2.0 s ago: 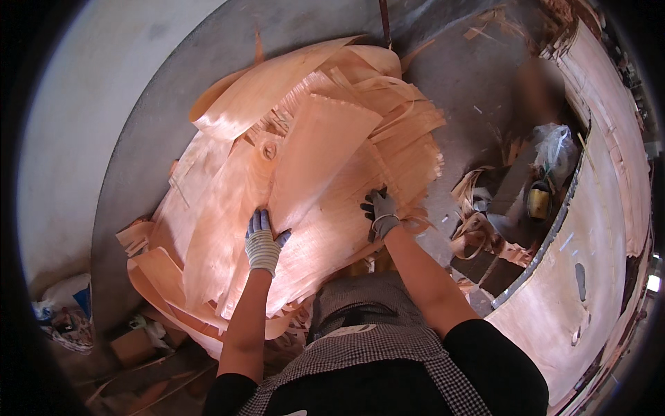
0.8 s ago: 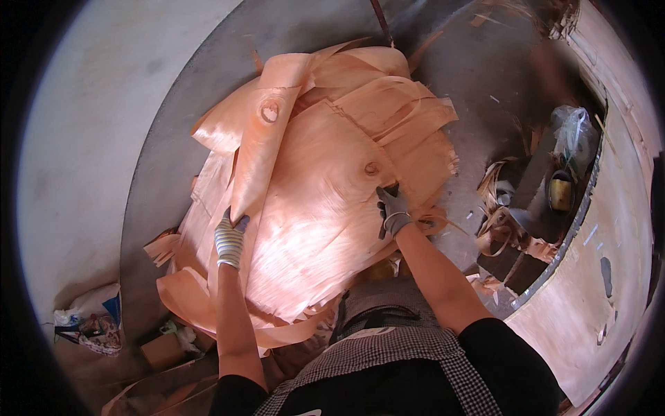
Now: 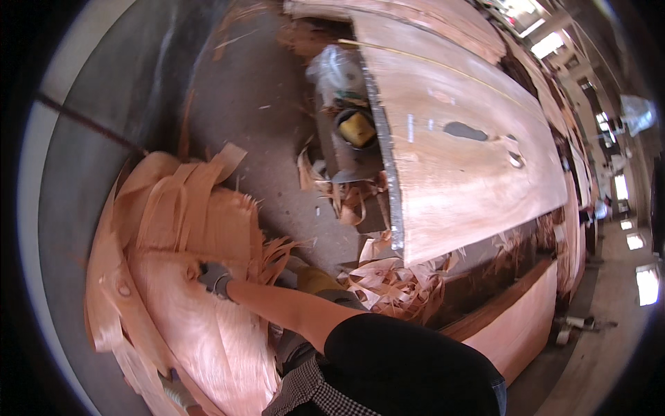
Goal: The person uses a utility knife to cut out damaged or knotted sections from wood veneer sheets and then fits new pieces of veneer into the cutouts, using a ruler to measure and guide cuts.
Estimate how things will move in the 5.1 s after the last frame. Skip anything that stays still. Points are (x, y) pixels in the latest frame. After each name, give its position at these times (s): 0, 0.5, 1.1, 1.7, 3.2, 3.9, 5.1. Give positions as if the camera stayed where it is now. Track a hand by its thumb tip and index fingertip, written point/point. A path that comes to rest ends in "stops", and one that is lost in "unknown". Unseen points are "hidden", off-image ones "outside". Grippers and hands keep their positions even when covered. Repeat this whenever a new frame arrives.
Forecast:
curled veneer sheet with a knot: (130, 312) (134, 301) (140, 310) (136, 309) (140, 312) (119, 316) (190, 336)
long wide veneer sheet: (208, 333) (186, 342) (146, 333) (146, 333) (188, 339) (202, 313) (458, 225)
black utility knife: hidden hidden (213, 264) (150, 328) (205, 262) (234, 114) hidden
narrow veneer strip: hidden hidden (175, 214) (157, 338) (146, 197) hidden hidden
left hand: (169, 369)/(159, 366) (167, 364)/(156, 359) (176, 375)/(163, 374) (177, 371)/(162, 369) (181, 387)/(169, 384) (168, 404)/(153, 399) (380, 288)/(396, 285)
right hand: (199, 279)/(204, 279) (180, 298)/(183, 301) (204, 274)/(212, 262) (146, 338)/(149, 334) (194, 272)/(201, 272) (198, 107)/(203, 114) (591, 197)/(589, 202)

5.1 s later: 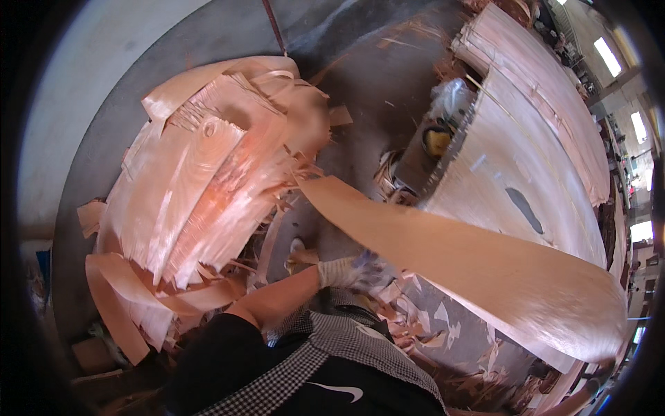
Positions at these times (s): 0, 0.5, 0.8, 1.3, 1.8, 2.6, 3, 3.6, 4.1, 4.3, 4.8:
long wide veneer sheet: (468, 260) (511, 306) (526, 282) (563, 265) (553, 266) (571, 271) (559, 268) (455, 235) stops
black utility knife: hidden hidden (540, 393) (563, 351) (555, 326) (566, 291) (554, 279) (560, 255) (553, 266) (570, 277) (553, 275)
left hand: (364, 254)/(378, 266) (485, 223)/(482, 221) (510, 184)/(508, 181) (494, 192)/(493, 190) (490, 218)/(484, 219) (550, 277)/(555, 267) (546, 281)/(552, 269) (548, 282)/(553, 269) (550, 283)/(554, 270) (551, 281)/(556, 270) (523, 222)/(527, 215)
right hand: (599, 349)/(594, 354) outside (545, 385)/(543, 388) (572, 341)/(570, 343) (562, 314)/(562, 316) (565, 294)/(566, 290) (553, 281)/(558, 273) (558, 259)/(561, 251) (557, 267)/(558, 261) (567, 274)/(568, 271) (552, 276)/(548, 277)

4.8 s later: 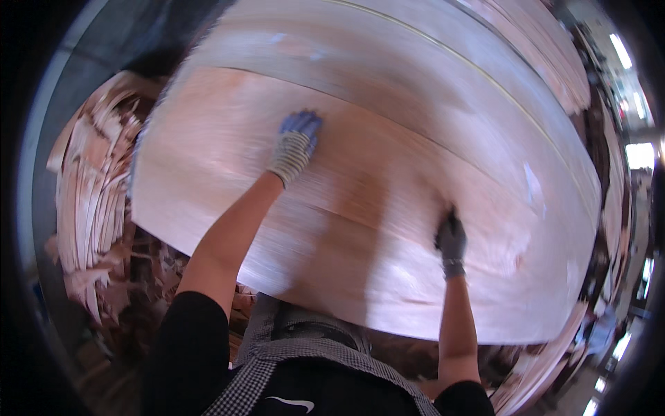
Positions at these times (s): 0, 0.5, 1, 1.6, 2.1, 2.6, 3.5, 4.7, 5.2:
black utility knife: (452, 215) (238, 97) (364, 223) (441, 257) (523, 253) (407, 187) (349, 115) (507, 245) (538, 237)
left hand: (309, 133)/(314, 118) (215, 103)/(212, 87) (208, 103)/(206, 89) (369, 179)/(367, 159) (362, 184)/(361, 163) (320, 143)/(318, 127) (226, 106)/(218, 81) (424, 173)/(428, 155) (426, 169)/(432, 155)
right hand: (447, 216)/(442, 219) (242, 105)/(248, 101) (355, 222)/(356, 212) (447, 259)/(449, 256) (525, 256)/(527, 251) (410, 190)/(407, 184) (339, 114)/(349, 112) (507, 250)/(509, 245) (529, 240)/(535, 238)

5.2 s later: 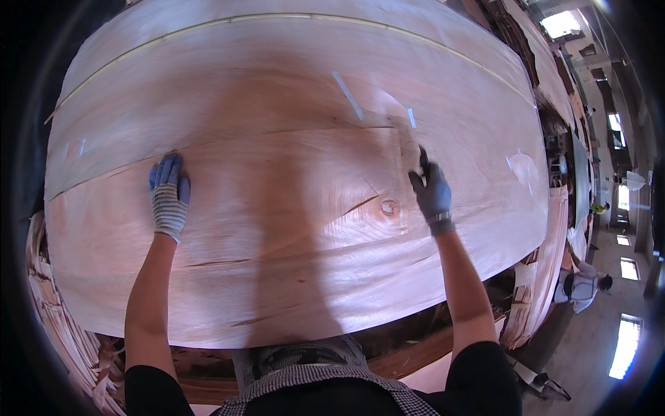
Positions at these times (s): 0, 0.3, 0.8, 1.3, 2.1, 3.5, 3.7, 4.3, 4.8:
black utility knife: (424, 161) (407, 125) (328, 368) (202, 361) (129, 265) (81, 185) (101, 177) (104, 168) (79, 187)
ragged veneer offcut: hidden hidden (293, 335) (210, 321) (208, 325) (208, 325) (208, 325) (208, 325) (101, 192)
left hand: (182, 177)/(178, 157) (192, 168)/(186, 148) (144, 169)/(131, 147) (70, 348)/(65, 345) (84, 309)/(76, 300) (73, 213)/(69, 202) stops
right hand: (410, 173)/(421, 164) (396, 143)/(406, 131) (322, 384)/(317, 368) (206, 378)/(209, 364) (133, 281)/(142, 275) (80, 184)/(84, 175) (99, 179)/(104, 171) (104, 182)/(109, 173) (78, 189)/(81, 183)

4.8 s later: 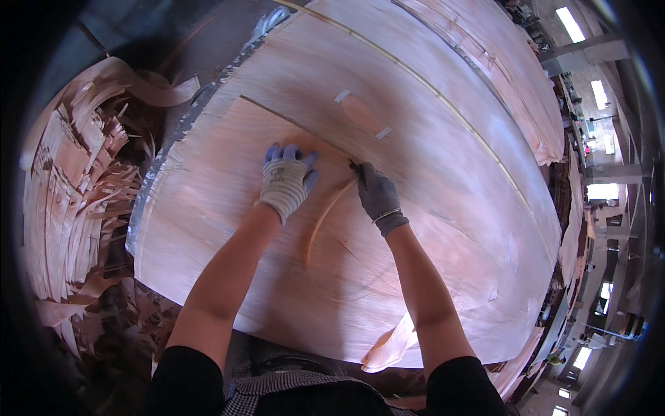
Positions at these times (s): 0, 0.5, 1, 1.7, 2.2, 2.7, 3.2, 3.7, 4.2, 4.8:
black utility knife: (356, 168) (365, 160) (372, 160) (362, 352) (320, 385) (101, 344) (133, 276) (165, 292) (162, 193) (190, 77)
ragged veneer offcut: (286, 156) (250, 156) (251, 206) (302, 330) (292, 354) (109, 294) (48, 205) (118, 183) (162, 130) hidden
white tape strip: hidden hidden hidden hidden hidden hidden hidden hidden (251, 67) (199, 58)
left hand: (309, 169)/(311, 156) (268, 140)/(269, 134) (260, 202)/(256, 177) (298, 374)/(298, 357) (262, 361)/(262, 353) (107, 328)/(110, 317) (39, 195)/(39, 186) (115, 176)/(131, 161) (251, 72)/(264, 67) (165, 67)/(169, 78)
right hand: (362, 173)/(364, 170) (366, 170)/(370, 164) (368, 169)/(372, 168) (358, 365)/(360, 348) (304, 396)/(312, 382) (109, 352)/(112, 342) (127, 289)/(135, 275) (154, 289)/(155, 289) (103, 222)/(110, 213) (179, 75)/(186, 75)

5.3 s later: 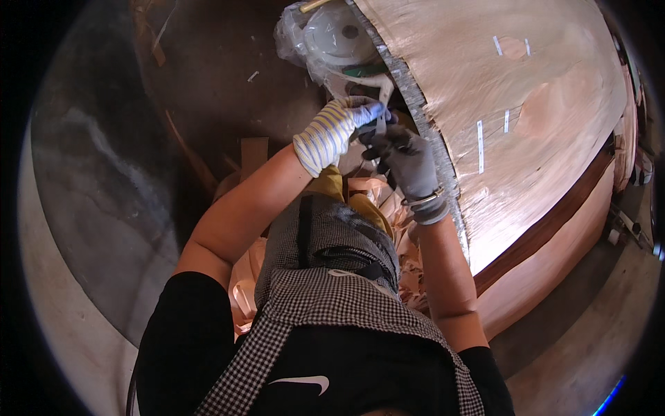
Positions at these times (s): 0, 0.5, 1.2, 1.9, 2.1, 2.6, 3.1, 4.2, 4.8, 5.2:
black utility knife: (387, 140) (404, 204) hidden hidden (427, 294) (456, 227) (452, 234) (399, 274) (402, 280) (426, 269)
white tape strip: (381, 123) (376, 204) (373, 133) (442, 304) (443, 324) (455, 172) (458, 206) (424, 250) (425, 267) (439, 259)
left hand: (382, 110)/(388, 108) (370, 174)/(377, 167) (354, 124)/(358, 108) (381, 153)/(395, 139) (383, 173)/(395, 147) (439, 174)/(456, 163) (440, 213)/(439, 208) (437, 250)/(432, 245) (450, 267)/(443, 262) (450, 257)/(444, 256)
right hand: (387, 144)/(377, 133) (404, 168)/(400, 164) (404, 157)/(401, 164) (444, 337)/(442, 336) (428, 289)/(426, 288) (478, 190)/(464, 176) (484, 215)/(481, 204) (419, 260)/(429, 249) (414, 279)/(416, 275) (426, 268)/(434, 261)

